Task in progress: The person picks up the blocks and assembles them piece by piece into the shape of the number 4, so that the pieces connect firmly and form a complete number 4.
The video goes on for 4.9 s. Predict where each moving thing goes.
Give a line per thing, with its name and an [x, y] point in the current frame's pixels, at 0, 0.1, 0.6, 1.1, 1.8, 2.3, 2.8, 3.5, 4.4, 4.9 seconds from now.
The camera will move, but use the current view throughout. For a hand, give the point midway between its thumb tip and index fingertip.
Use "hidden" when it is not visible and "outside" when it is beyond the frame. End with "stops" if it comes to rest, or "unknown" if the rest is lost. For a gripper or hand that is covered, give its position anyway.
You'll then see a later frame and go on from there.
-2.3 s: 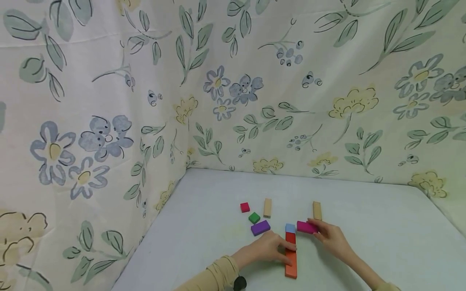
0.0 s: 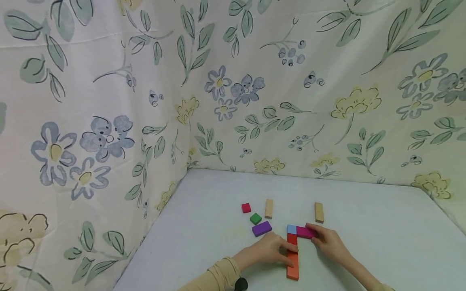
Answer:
right hand: [310, 234] [310, 234] [310, 235] [310, 234] [310, 234] [311, 229] [324, 220] [325, 215] [322, 215] [321, 218]

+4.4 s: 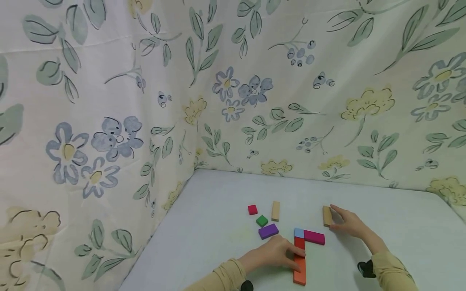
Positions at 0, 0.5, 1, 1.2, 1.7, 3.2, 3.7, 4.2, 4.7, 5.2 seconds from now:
natural wood rectangular block: [327, 216] [326, 218] [327, 221] [328, 222] [329, 223] [308, 206] [302, 208] [301, 212] [300, 215] [298, 217]
right hand: [331, 218] [329, 222] [331, 224] [331, 225] [333, 224] [312, 207] [305, 208] [303, 212] [302, 216] [301, 218]

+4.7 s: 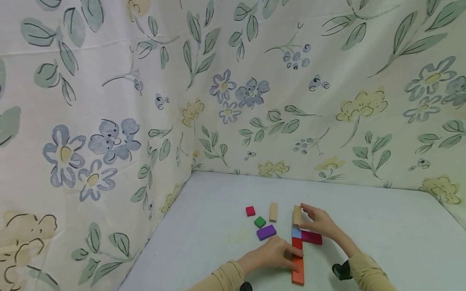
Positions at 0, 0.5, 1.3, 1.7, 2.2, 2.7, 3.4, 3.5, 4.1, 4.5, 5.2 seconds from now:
right hand: [300, 216] [298, 218] [297, 221] [297, 222] [297, 222] [298, 222] [301, 218] [301, 217] [305, 225] [302, 237] [300, 244]

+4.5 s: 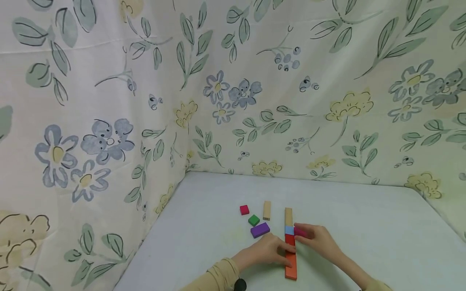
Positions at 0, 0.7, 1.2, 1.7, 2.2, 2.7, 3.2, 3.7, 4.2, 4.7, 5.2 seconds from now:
left hand: [295, 261] [295, 261] [295, 260] [295, 261] [295, 262] [283, 240] [260, 230] [260, 232] [259, 230] stops

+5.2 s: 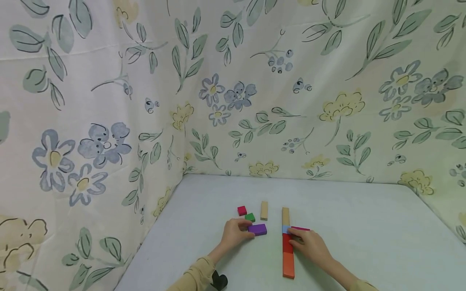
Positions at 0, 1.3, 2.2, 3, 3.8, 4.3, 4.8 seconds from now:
purple rectangular block: [257, 230] [269, 215] [272, 224] [273, 228] stops
left hand: [254, 231] [265, 215] [268, 224] [269, 228] stops

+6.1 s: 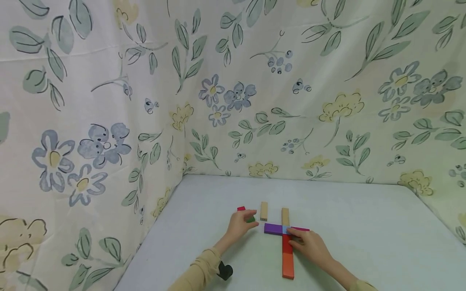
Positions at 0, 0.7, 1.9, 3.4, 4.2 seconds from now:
left hand: [257, 219] [248, 219] [252, 222] [252, 221] [257, 214]

